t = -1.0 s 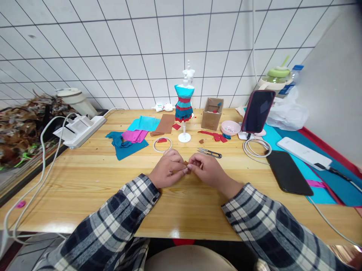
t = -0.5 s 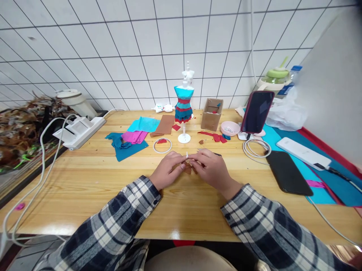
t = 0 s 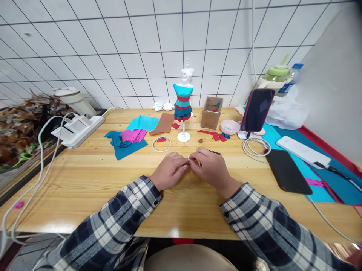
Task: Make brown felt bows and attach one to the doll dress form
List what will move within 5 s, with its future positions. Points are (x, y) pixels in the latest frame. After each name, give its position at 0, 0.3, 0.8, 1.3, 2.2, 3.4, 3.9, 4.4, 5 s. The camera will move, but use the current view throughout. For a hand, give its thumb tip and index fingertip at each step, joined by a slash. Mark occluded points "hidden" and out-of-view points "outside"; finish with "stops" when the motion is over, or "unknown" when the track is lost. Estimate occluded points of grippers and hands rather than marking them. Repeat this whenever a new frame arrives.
right hand: (192, 160)/(192, 161) (192, 160)/(190, 161) (193, 163)/(192, 164) (189, 163)/(187, 164) (190, 162)/(187, 161) (188, 164)/(187, 163) (190, 163)/(189, 163) (191, 164)/(191, 165) (213, 144)/(209, 142)

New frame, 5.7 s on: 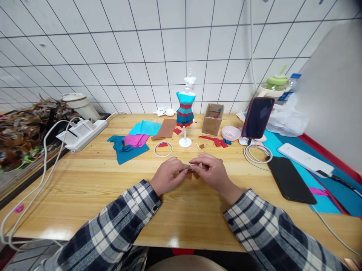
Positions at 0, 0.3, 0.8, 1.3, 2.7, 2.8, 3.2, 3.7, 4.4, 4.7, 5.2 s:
brown felt bow: (191, 172) (191, 173) (193, 172) (189, 165) (185, 166) (184, 165) (184, 165) (184, 163) (187, 161) (189, 166) (191, 166)
left hand: (187, 170)/(192, 172) (188, 170)/(191, 174) (188, 167)/(186, 161) (188, 166)/(184, 167) (189, 167)/(185, 162) (189, 167)/(183, 162) (189, 166)/(183, 160) (185, 163)/(182, 156) (184, 161)/(179, 153) (186, 165)/(184, 156) (190, 172)/(187, 162)
right hand: (191, 167)/(189, 163) (191, 167)/(191, 168) (197, 161)/(193, 160) (196, 161)/(195, 147) (191, 170)/(188, 170) (191, 170)/(188, 170) (191, 169)/(187, 168) (192, 171)/(183, 166) (202, 163)/(193, 151) (198, 166)/(188, 160) (196, 166)/(191, 165)

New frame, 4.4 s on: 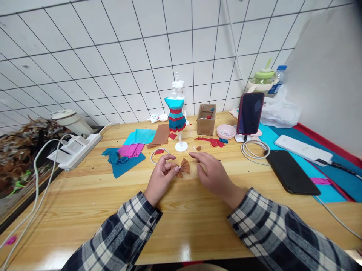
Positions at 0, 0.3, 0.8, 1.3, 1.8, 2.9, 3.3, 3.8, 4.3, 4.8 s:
brown felt bow: (184, 167) (187, 172) (189, 172) (187, 171) (187, 164) (194, 152) (197, 140) (175, 126) (181, 128) (184, 125)
doll dress form with blue and red dress: (176, 117) (176, 117) (176, 117) (176, 117) (176, 117) (176, 118) (179, 127) (177, 131) (180, 133) (183, 132)
left hand: (181, 167)/(175, 159) (183, 172)/(180, 162) (188, 178)/(184, 167) (184, 171)/(181, 170) (183, 167)/(180, 162) (185, 138)/(181, 135) (187, 154)/(188, 154) (189, 162)/(190, 166) stops
right hand: (199, 167)/(188, 156) (195, 171)/(184, 166) (194, 171)/(189, 171) (191, 168)/(191, 167) (190, 167)/(191, 166) (196, 153)/(198, 152) (203, 140)/(202, 138) (182, 122)/(184, 122) (186, 122)/(188, 122) (189, 120)/(190, 122)

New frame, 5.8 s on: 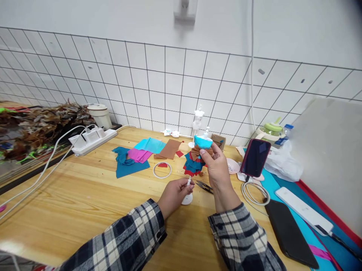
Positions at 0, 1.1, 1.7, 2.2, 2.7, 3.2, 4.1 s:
left hand: (194, 187)/(194, 188) (192, 184)/(192, 183) (191, 183)/(191, 182) (191, 184)/(192, 183) (191, 183)/(192, 182) (191, 184)/(192, 183) (188, 180)/(190, 181)
right hand: (201, 149)/(204, 139) (202, 150)/(207, 142) (211, 145)/(209, 147) (210, 147)/(210, 146) (203, 153)/(197, 149) (203, 152)/(201, 148) (208, 185)/(204, 181)

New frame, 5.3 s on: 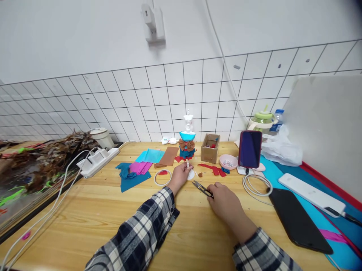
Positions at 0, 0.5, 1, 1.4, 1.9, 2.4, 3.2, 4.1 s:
brown felt bow: (187, 145) (190, 142) (192, 143) (194, 144) (193, 143) (202, 156) (186, 166) (184, 163)
doll dress form with blue and red dress: (187, 148) (190, 145) (192, 146) (193, 147) (192, 146) (196, 158) (187, 168) (185, 165)
left hand: (192, 167)/(193, 168) (196, 164)/(195, 161) (191, 166)/(192, 162) (192, 168)/(194, 166) (193, 168)/(193, 167) (191, 177)/(192, 180) (183, 190)/(185, 194) (183, 189)/(184, 194)
right hand: (211, 196)/(209, 193) (207, 193)/(207, 192) (208, 192)/(207, 190) (205, 194)/(205, 191) (205, 193)/(205, 190) (214, 179)/(215, 172) (195, 159)/(196, 162) (197, 160)/(192, 156)

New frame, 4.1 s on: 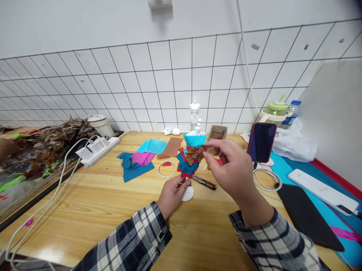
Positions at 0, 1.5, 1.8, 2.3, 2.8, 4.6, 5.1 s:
brown felt bow: (195, 155) (190, 154) (190, 154) (192, 155) (193, 155) (197, 130) (197, 130)
doll dress form with blue and red dress: (191, 157) (189, 156) (189, 156) (190, 156) (193, 158) (195, 133) (195, 133)
right hand: (209, 153)/(205, 147) (203, 155)/(201, 151) (203, 155)/(200, 149) (205, 153)/(204, 148) (202, 156)/(198, 157) (210, 187)/(206, 186) (209, 186)/(204, 186)

